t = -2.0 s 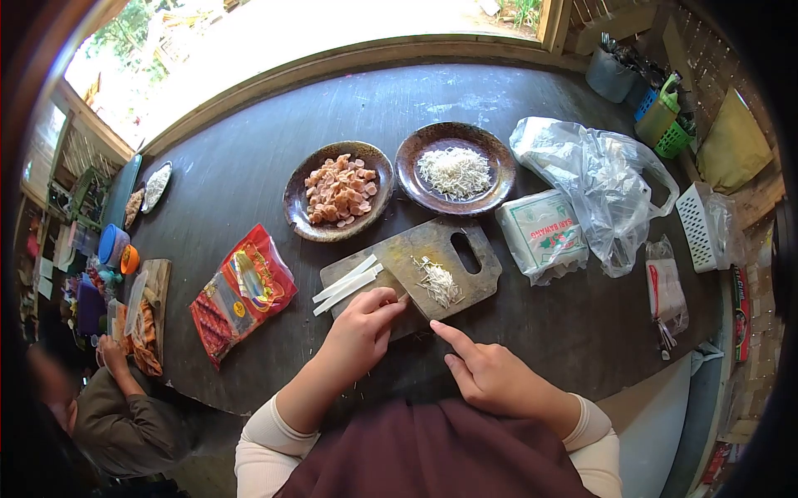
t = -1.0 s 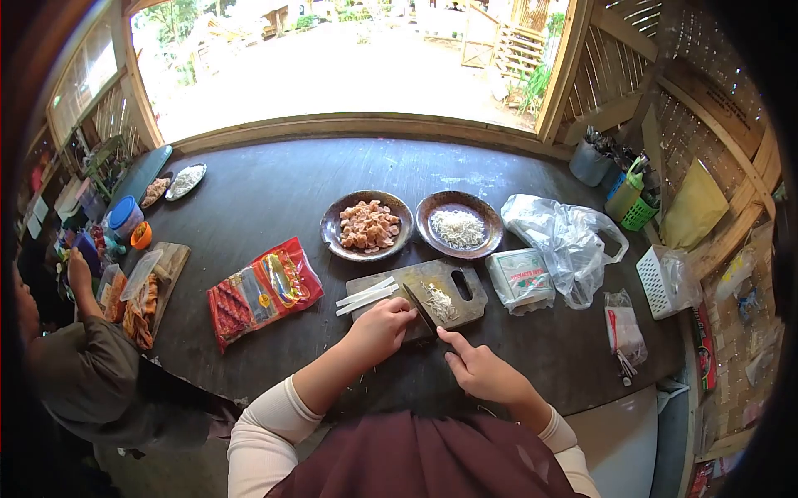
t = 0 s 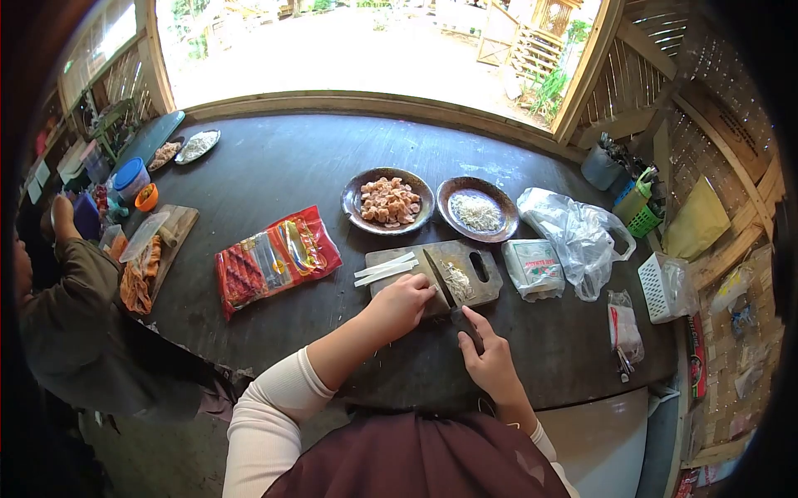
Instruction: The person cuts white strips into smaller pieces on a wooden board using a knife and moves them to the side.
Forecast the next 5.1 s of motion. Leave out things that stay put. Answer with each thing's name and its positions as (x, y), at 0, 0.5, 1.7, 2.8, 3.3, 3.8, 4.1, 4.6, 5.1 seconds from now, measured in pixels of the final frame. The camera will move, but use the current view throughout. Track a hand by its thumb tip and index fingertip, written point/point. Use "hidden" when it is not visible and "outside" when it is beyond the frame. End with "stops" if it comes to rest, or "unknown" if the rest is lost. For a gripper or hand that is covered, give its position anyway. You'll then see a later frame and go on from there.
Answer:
small bundle of white strips: (433, 289) (441, 302) (439, 301) (438, 300) (440, 301) (442, 302) (443, 303) hidden hidden

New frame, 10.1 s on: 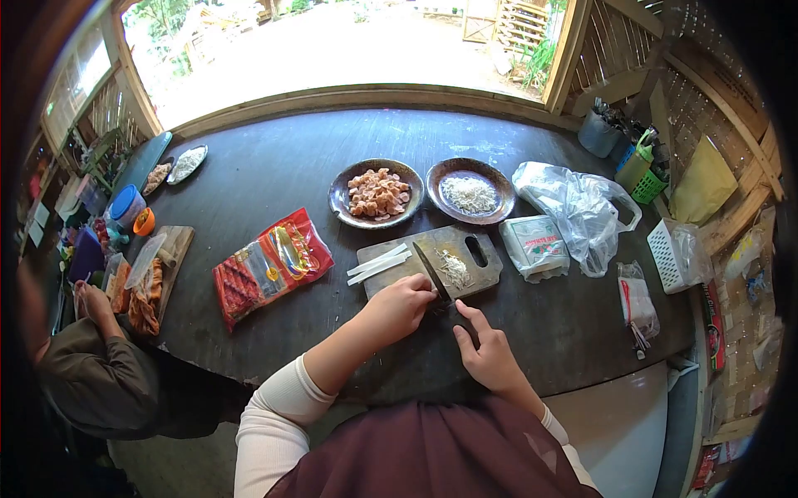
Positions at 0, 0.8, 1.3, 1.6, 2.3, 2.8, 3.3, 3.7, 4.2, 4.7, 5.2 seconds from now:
right hand: (458, 329)/(460, 302) (457, 331)/(458, 302) (457, 311)/(457, 288) (464, 314)/(465, 291) (458, 331)/(460, 304) (456, 325)/(456, 299) (458, 333)/(459, 307) (459, 315)/(462, 289) (460, 326)/(461, 300) stops

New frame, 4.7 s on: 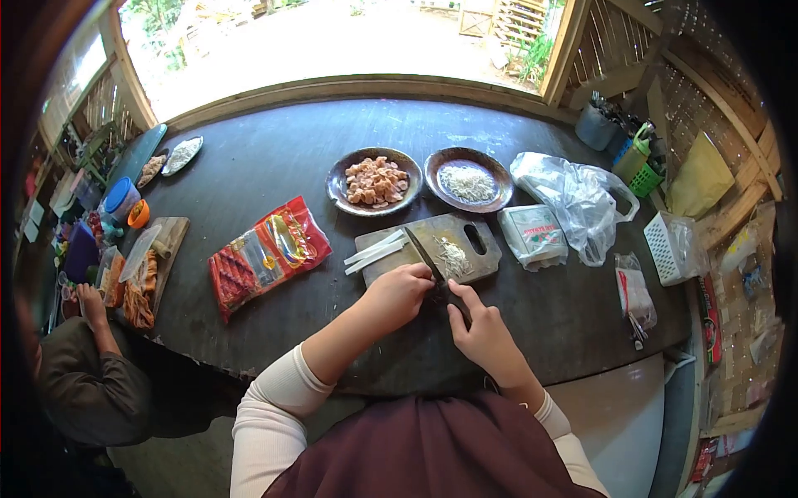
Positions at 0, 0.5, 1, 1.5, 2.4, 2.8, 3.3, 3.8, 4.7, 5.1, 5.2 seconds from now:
black-handled kitchen knife: (439, 276) (440, 279) (447, 278) (442, 285) (442, 289) (448, 284) (444, 290) (438, 285) (442, 288) stops
right hand: (453, 309)/(453, 282) (454, 311)/(456, 285) (461, 307)/(462, 281) (456, 318)/(457, 290) (455, 325)/(455, 296) (462, 317)/(464, 292) (458, 323)/(458, 296) (452, 320)/(452, 292) (454, 323)/(456, 296) stops

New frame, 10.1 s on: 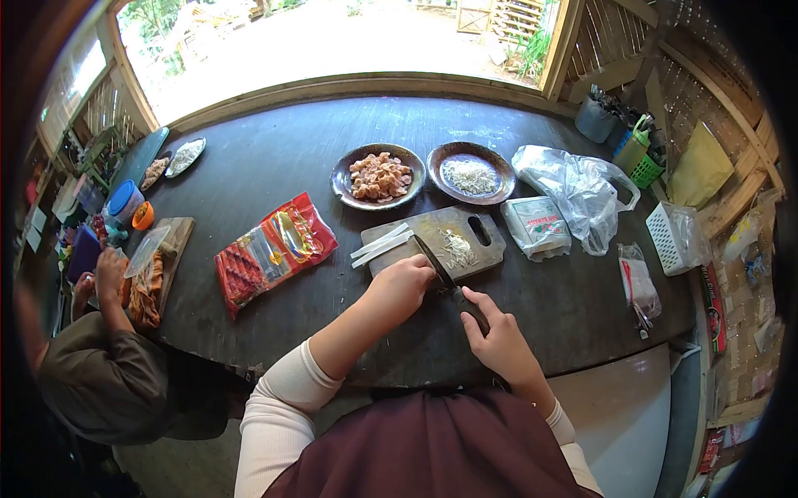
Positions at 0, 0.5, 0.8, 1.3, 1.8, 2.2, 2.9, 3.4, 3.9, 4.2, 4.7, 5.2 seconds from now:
black-handled kitchen knife: (451, 284) (460, 298) (453, 282) (450, 286) (455, 285) (454, 280) (445, 276) (448, 280) (450, 283) (448, 284) (444, 278) (445, 277)

